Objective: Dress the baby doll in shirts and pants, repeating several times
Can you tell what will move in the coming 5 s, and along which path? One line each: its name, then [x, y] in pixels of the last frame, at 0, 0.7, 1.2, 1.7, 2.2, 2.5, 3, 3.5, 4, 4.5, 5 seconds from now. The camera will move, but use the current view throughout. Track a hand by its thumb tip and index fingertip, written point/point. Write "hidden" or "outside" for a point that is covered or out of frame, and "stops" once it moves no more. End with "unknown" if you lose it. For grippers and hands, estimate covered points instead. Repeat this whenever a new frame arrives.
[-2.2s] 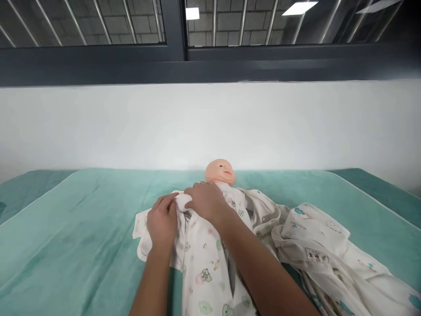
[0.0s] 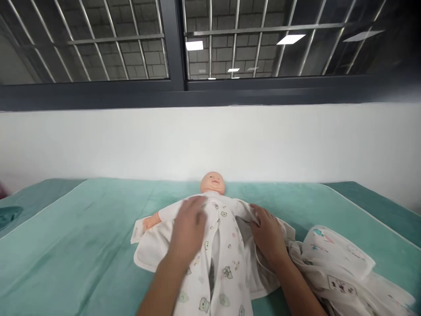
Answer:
baby doll with white cloth body: [212, 206] [203, 208] [194, 208] [206, 215] stops
white baby shirt with pale pink print: [249, 250] [250, 243] [246, 242] [251, 242] stops
white baby pants with green animal print: [218, 259] [218, 259] [218, 259] [218, 259] [205, 268] [198, 292] outside outside outside hidden hidden
left hand: [199, 214]/[206, 201] [237, 212]/[239, 207] [226, 205]/[228, 201] [189, 212]/[189, 206] [189, 220]/[187, 237] [186, 228]/[182, 246] [172, 307]/[179, 296] outside outside unknown
right hand: [254, 222]/[249, 206] [264, 216]/[260, 207] [277, 215]/[275, 207] [219, 228]/[217, 209] [218, 227]/[223, 225] [220, 230]/[234, 240] [242, 297]/[242, 302] outside outside unknown

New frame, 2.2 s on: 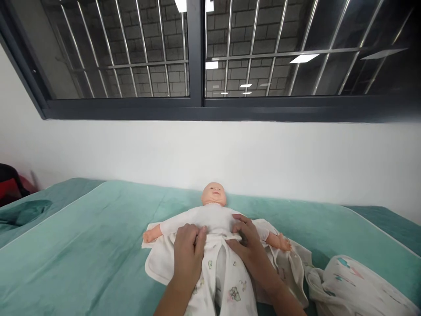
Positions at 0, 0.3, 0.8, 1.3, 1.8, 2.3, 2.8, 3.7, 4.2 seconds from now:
baby doll with white cloth body: [213, 219] [213, 219] [213, 219] [213, 219] [213, 219] [213, 219] [213, 219] [213, 219] [219, 239]
white baby pants with green animal print: [220, 276] [215, 294] outside outside outside hidden hidden hidden outside
left hand: [201, 228]/[198, 246] [198, 236]/[192, 254] outside/[187, 308] outside outside unknown
right hand: [230, 239]/[234, 238] [232, 243]/[245, 256] outside outside outside unknown

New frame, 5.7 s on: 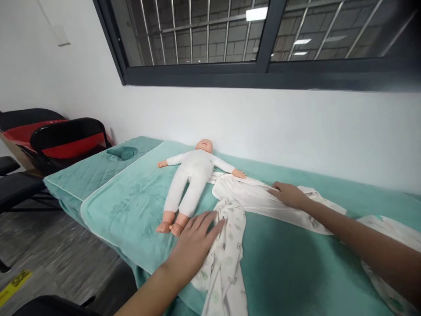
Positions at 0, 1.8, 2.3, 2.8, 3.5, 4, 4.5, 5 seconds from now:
white baby shirt with teal print: [391, 241] [391, 241] [391, 241] [391, 241] outside outside [333, 234] [367, 290]
right hand: [269, 189]/[274, 193] [307, 258]/[290, 245] [324, 263]/[308, 251] outside outside outside outside/[381, 206] [420, 246]/[386, 232]

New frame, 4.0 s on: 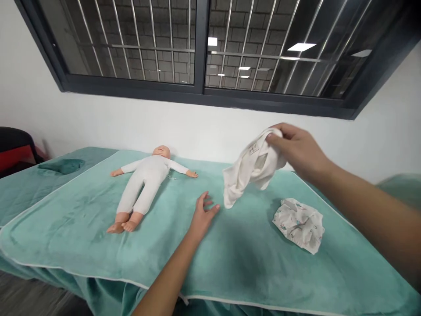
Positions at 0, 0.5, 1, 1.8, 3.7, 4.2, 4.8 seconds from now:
white baby shirt with teal print: [253, 165] [220, 195] [215, 211] [219, 215] [217, 209] stops
left hand: [219, 206]/[211, 193] [181, 194]/[188, 186] [181, 182]/[175, 184] [188, 195]/[192, 188] [200, 196]/[201, 191] stops
right hand: [268, 136]/[264, 136] [255, 176]/[245, 177] [252, 191]/[245, 189] [246, 194]/[240, 185] unknown

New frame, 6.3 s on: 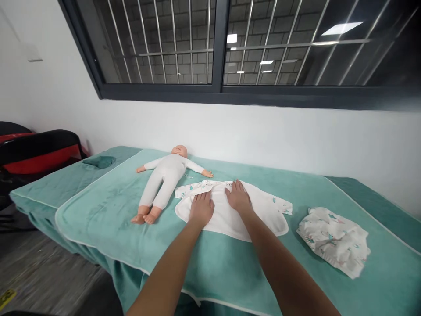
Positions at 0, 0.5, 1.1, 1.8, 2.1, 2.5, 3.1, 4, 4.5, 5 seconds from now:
baby doll with white cloth body: [172, 168] [172, 168] [172, 168] [170, 168] [179, 160] [230, 188] [238, 201] [241, 203] stops
white baby shirt with teal print: [230, 209] [230, 209] [230, 209] [230, 209] [230, 209] [230, 209] [230, 209] [214, 216] [208, 212] [206, 210]
left hand: [212, 201]/[212, 191] [213, 209]/[213, 200] [198, 216]/[203, 209] [164, 197]/[161, 195] [171, 197]/[167, 193] [235, 253]/[226, 234] [241, 269]/[238, 261] [202, 194]/[201, 188] [190, 189]/[189, 191] [188, 185]/[186, 191]
right hand: [228, 189]/[235, 182] [230, 199]/[236, 190] [226, 216]/[229, 202] [174, 155]/[176, 158] [185, 145]/[185, 149] [233, 164]/[228, 162] [240, 181]/[244, 172] [208, 185]/[207, 184] [202, 188]/[204, 188] [206, 190]/[211, 190]

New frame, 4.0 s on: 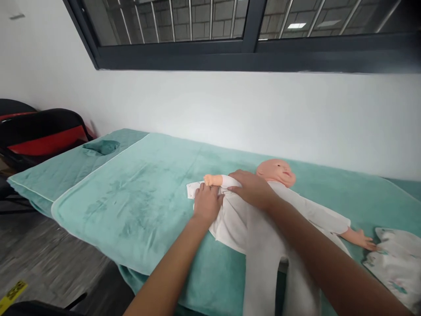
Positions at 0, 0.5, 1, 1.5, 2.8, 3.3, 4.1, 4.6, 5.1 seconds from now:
baby doll with white cloth body: [280, 215] [281, 214] [282, 213] [280, 212] [270, 206] [274, 208] [259, 200] [245, 193] [253, 198]
white baby shirt with teal print: [234, 221] [228, 219] [226, 217] [233, 215] [237, 208] [250, 209] [287, 241] [296, 235] [306, 230]
left hand: [221, 196]/[218, 186] [207, 190]/[206, 192] [205, 186]/[202, 193] [245, 194]/[244, 204] [263, 187]/[272, 176] [265, 230]/[268, 227] [291, 194]/[295, 189] [272, 189]/[281, 185] [285, 198]/[288, 186]
right hand: [231, 185]/[229, 183] [224, 191]/[224, 187] [228, 192]/[232, 190] [236, 191]/[236, 192] [295, 203]/[287, 195] [295, 203]/[289, 197] [295, 210]/[289, 210] unknown

